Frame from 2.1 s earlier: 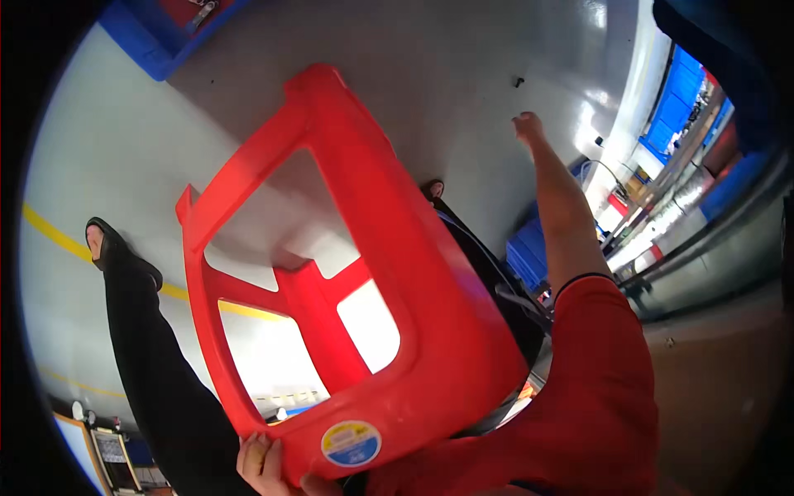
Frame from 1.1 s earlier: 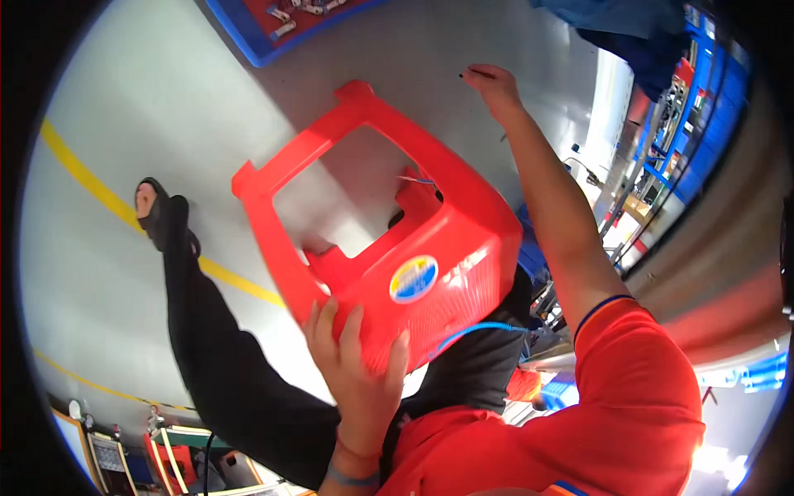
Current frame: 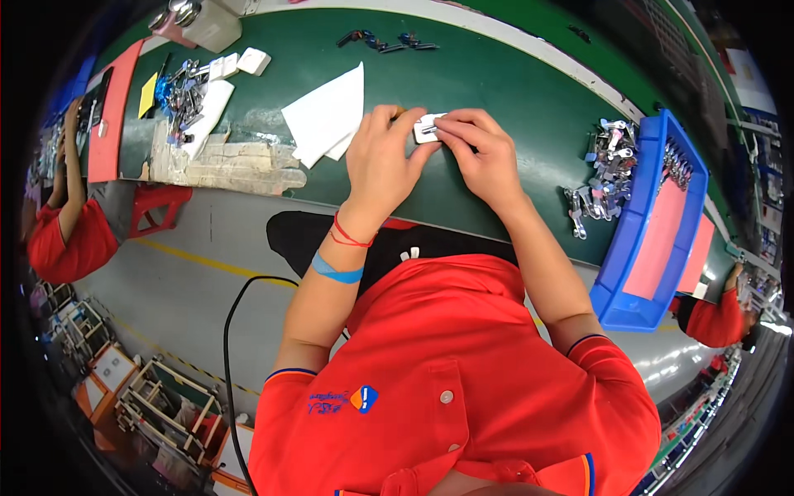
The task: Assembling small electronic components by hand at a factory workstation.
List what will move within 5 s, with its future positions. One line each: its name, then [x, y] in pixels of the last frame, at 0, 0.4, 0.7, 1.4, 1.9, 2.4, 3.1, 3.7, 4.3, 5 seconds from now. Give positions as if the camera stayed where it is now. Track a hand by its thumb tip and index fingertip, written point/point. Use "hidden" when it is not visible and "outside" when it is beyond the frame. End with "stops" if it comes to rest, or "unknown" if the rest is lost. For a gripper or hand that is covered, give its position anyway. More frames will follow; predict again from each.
dark blue earbud: [431, 128] [447, 167] [466, 224] [510, 184] [515, 163] [512, 148] [509, 159] [505, 178] [510, 201] [507, 208]
white plastic jig block: [428, 128] [439, 160] [458, 210] [454, 119] stops
metal spring clip with grey tips: hidden hidden hidden [587, 203] [576, 190] [563, 162] [526, 164] [535, 182] [530, 199] [528, 207]
left hand: [429, 151]/[422, 113] [443, 177]/[441, 145] [449, 234]/[452, 194] [452, 144]/[447, 117] [504, 164]/[515, 152] [501, 143]/[512, 142] [498, 151]/[508, 154] [500, 189]/[514, 166] [498, 208]/[526, 184] [497, 216]/[521, 194]
right hand: [446, 137]/[440, 125] [455, 166]/[455, 142] [474, 223]/[489, 190] [510, 196]/[523, 169] [570, 196]/[578, 187] [578, 167]/[568, 147] [538, 184]/[545, 179] [549, 189]/[549, 175] [544, 192]/[538, 204] [543, 202]/[532, 226]

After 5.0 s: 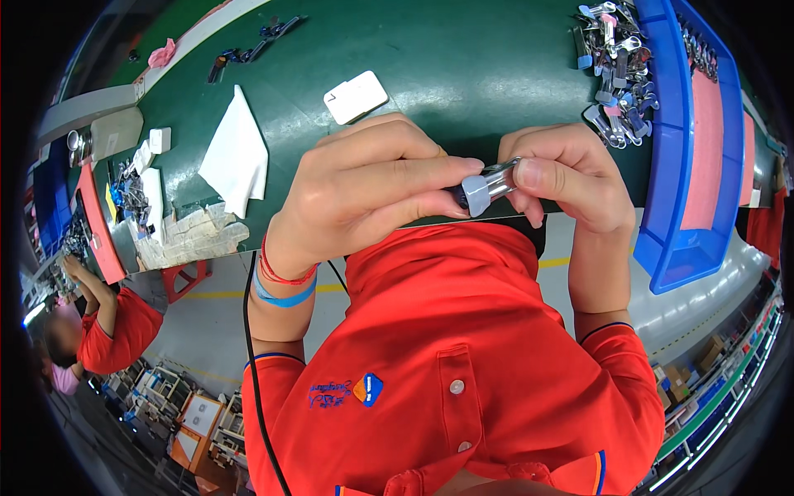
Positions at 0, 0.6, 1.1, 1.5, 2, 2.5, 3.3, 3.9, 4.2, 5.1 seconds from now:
dark blue earbud: [460, 196] [451, 177] [483, 133] [722, 135] hidden hidden hidden hidden hidden hidden
metal spring clip with grey tips: [490, 186] [490, 169] [507, 145] [733, 162] [698, 86] stops
dark blue earbud: hidden hidden hidden outside outside outside [409, 90] [416, 104] [419, 110] [408, 129]
left hand: [451, 209]/[472, 168] [443, 191]/[460, 153] [489, 177]/[489, 111] [491, 199]/[502, 155] [451, 185]/[458, 160] [398, 174]/[400, 146] [372, 107]/[371, 77] [395, 121]/[397, 90] [397, 127]/[400, 97] [385, 151]/[367, 111]
right hand: [518, 166]/[518, 201] [514, 170]/[495, 173] [502, 175]/[523, 125] [712, 171]/[724, 157] [690, 82]/[688, 83] outside [436, 116]/[408, 62] [438, 122]/[426, 89] [440, 121]/[430, 96] [426, 124]/[410, 104]

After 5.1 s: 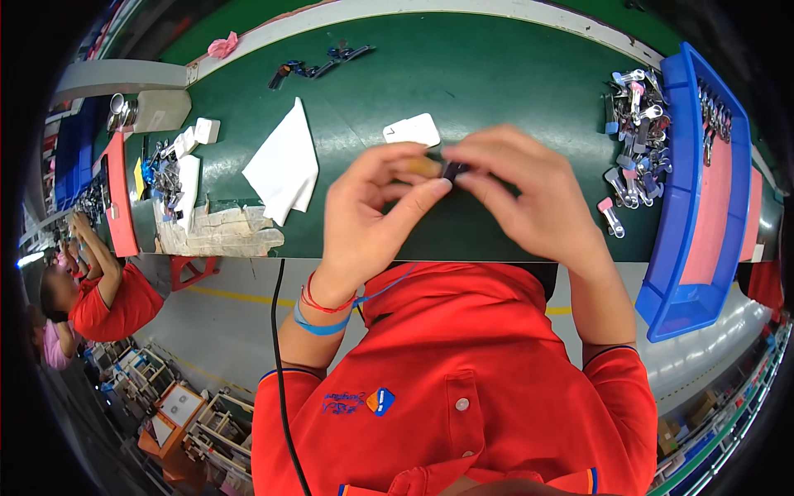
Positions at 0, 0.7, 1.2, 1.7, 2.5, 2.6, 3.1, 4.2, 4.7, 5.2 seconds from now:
white plastic jig block: [411, 131] [427, 158] [427, 159] [442, 136] stops
dark blue earbud: [453, 170] [438, 160] [434, 168] [472, 149] [439, 160] [440, 158] [439, 165] [407, 74] [436, 119] [476, 125]
metal spring clip with pink tips: hidden hidden hidden hidden hidden hidden hidden [505, 96] [497, 124] [509, 138]
left hand: [434, 188]/[424, 149] [433, 179]/[427, 140] [432, 181]/[430, 137] [422, 144]/[424, 110] [443, 162]/[454, 145] [443, 161]/[454, 144] [442, 169]/[454, 154] [427, 94]/[442, 86] [426, 121]/[449, 110] [445, 131]/[471, 121]
right hand: [474, 170]/[464, 150] [461, 173]/[460, 159] [461, 180]/[450, 156] [501, 164]/[499, 136] [616, 115]/[618, 107] [610, 111]/[614, 104] [593, 101]/[595, 97] [489, 102]/[495, 85] [503, 147]/[510, 107] [521, 162]/[539, 148]

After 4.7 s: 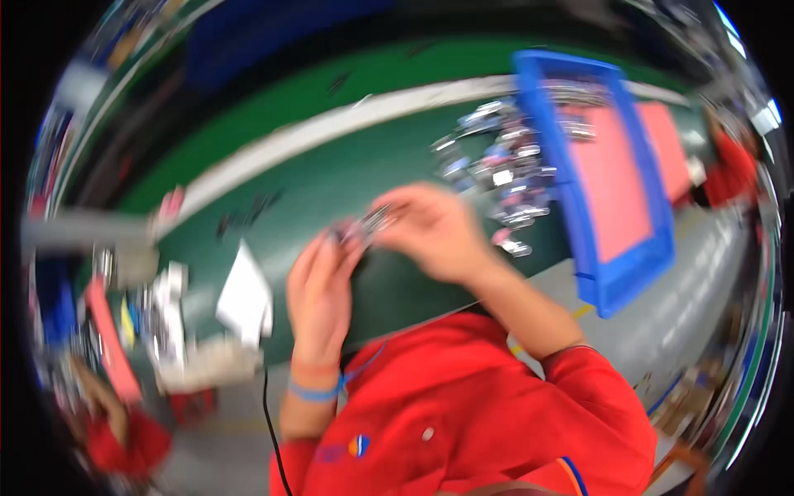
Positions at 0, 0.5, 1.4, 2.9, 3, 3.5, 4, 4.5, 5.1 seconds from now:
dark blue earbud: [339, 234] [352, 232] [364, 263] [380, 294] [380, 296] [384, 300] [377, 293] [387, 247] [385, 261]
metal spring clip with pink tips: [373, 223] [384, 232] [398, 248] [407, 284] [407, 285] [410, 291] [406, 280] [402, 249] [397, 257]
left hand: [325, 243]/[339, 227] [337, 247]/[353, 230] [364, 274]/[360, 248] [375, 306]/[377, 277] [376, 307]/[378, 278] [379, 314]/[381, 281] [374, 302]/[378, 277] [382, 281]/[369, 246] [387, 286]/[368, 245]
right hand: [384, 238]/[378, 207] [395, 245]/[395, 232] [407, 244]/[401, 226] [413, 272]/[425, 279] [413, 273]/[425, 279] [416, 276]/[433, 284] [417, 265]/[413, 277] [401, 269]/[386, 245] [399, 277]/[392, 239]

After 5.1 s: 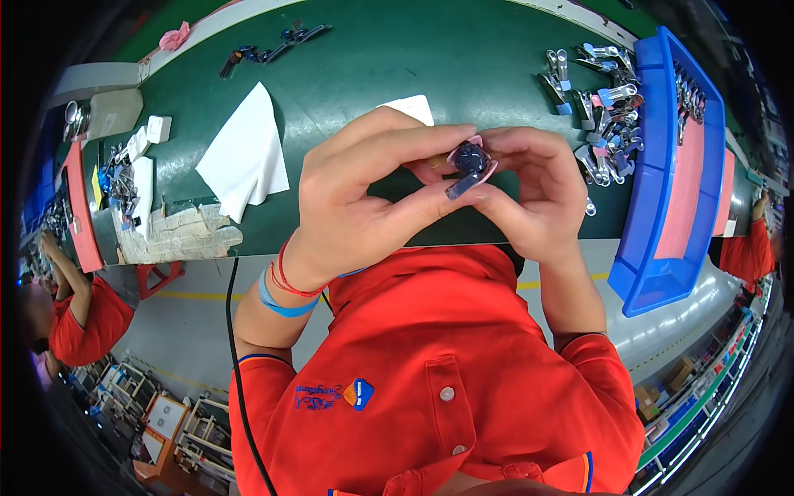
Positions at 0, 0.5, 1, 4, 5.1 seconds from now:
dark blue earbud: [469, 161] [727, 170] hidden hidden hidden
metal spring clip with pink tips: [479, 161] [726, 181] [693, 134] stops
dark blue earbud: hidden outside outside outside [431, 122]
left hand: [459, 194]/[465, 131] [454, 230]/[467, 182] unknown
right hand: [472, 187]/[487, 137] [710, 188]/[711, 175] unknown

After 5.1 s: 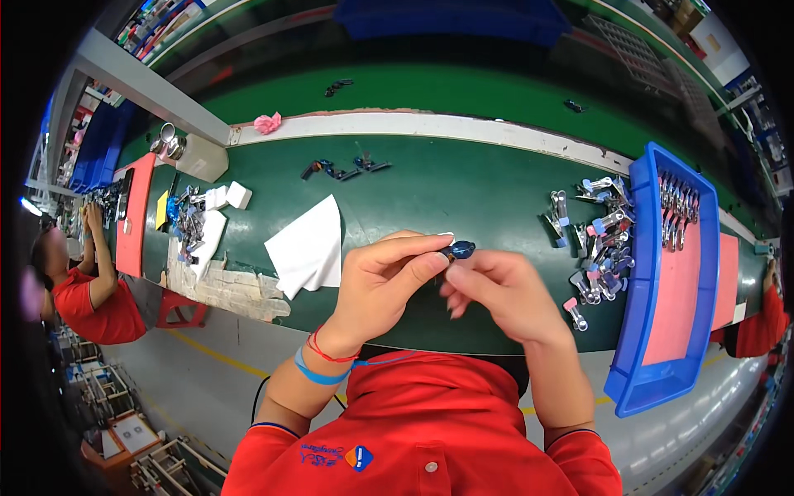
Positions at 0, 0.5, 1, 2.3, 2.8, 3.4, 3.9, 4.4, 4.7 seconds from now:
white plastic jig block: [437, 245] [437, 245] [437, 245] [437, 245] [439, 264] [449, 273] [442, 256] [426, 237] [426, 237]
dark blue earbud: [460, 249] [472, 269] [475, 270] [466, 247] [455, 271] [457, 284] [463, 269] [455, 268] [467, 272]
left hand: [436, 263]/[447, 237] [449, 277]/[455, 254] [452, 282]/[464, 260] [428, 262]/[421, 222] [442, 286]/[443, 248] [442, 291]/[452, 257] [437, 270]/[442, 235] [449, 275]/[458, 252] [453, 283]/[463, 260]
right hand: [454, 279]/[441, 276] [478, 284]/[479, 255] [479, 280]/[482, 259] [476, 261]/[473, 239] [468, 276]/[467, 258] [472, 287]/[475, 252] [479, 278]/[478, 256] [532, 241]/[546, 215] [544, 222]/[559, 203]

